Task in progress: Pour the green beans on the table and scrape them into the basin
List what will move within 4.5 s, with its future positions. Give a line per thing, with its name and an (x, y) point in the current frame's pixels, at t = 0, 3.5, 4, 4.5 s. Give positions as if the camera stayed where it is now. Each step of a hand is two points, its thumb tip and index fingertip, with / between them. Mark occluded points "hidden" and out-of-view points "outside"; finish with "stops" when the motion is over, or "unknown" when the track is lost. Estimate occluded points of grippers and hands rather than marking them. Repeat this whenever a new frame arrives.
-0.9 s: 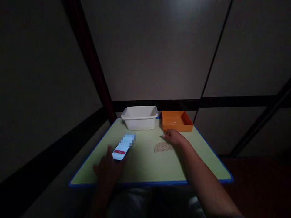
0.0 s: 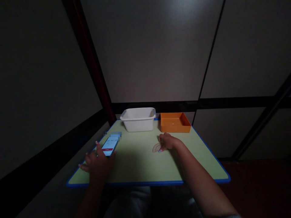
white plastic basin with gray handles: (138, 119) (150, 129) stops
left hand: (113, 150)/(96, 144) (139, 147)/(131, 133) unknown
right hand: (162, 154)/(159, 143) (167, 132)/(167, 117) (161, 139)/(167, 116) (160, 141)/(164, 117)

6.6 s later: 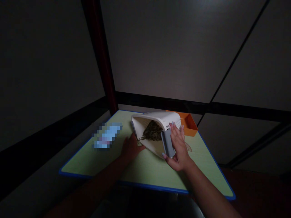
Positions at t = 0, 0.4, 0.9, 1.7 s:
pile of green beans: (152, 131) (151, 132) (149, 133) (147, 135)
right hand: (164, 155)/(170, 129) (163, 157)/(169, 131) (163, 157)/(166, 131) (162, 159)/(163, 132)

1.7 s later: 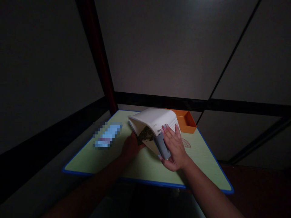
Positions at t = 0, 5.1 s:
white plastic basin with gray handles: (154, 130) (152, 122)
right hand: (162, 157)/(162, 131) (158, 142)/(154, 119)

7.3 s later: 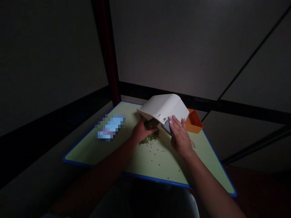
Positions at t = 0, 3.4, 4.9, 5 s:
white plastic basin with gray handles: (164, 115) (171, 109) stops
left hand: (156, 130)/(145, 113) (151, 126)/(148, 119) (165, 147)/(163, 141) unknown
right hand: (175, 133)/(171, 124) (183, 131)/(185, 126) (178, 130)/(175, 124) (179, 130)/(177, 124)

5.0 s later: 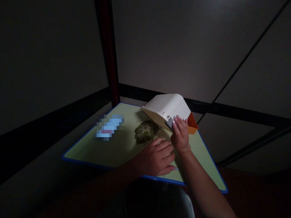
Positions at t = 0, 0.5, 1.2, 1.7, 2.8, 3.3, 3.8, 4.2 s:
white plastic basin with gray handles: (166, 111) (170, 112) (174, 112) (174, 111) (172, 112) (176, 112) (173, 111) (165, 116)
right hand: (175, 130)/(172, 124) (177, 132)/(177, 127) (179, 133)/(176, 128) (178, 134)/(175, 128) (174, 134)/(171, 131) (183, 132)/(186, 125) (193, 126)/(205, 115) (189, 125)/(199, 114)

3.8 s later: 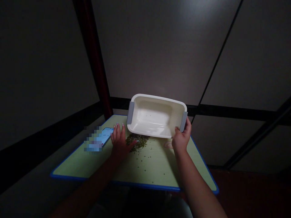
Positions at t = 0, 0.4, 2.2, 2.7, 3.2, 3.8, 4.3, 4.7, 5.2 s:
white plastic basin with gray handles: (157, 117) (151, 122) outside outside outside outside outside outside (128, 208)
right hand: (177, 129)/(186, 117) (173, 128)/(180, 116) outside outside/(160, 217) outside/(164, 215) outside/(164, 207) outside/(163, 199) (180, 159)/(180, 153) (166, 139)/(172, 137)

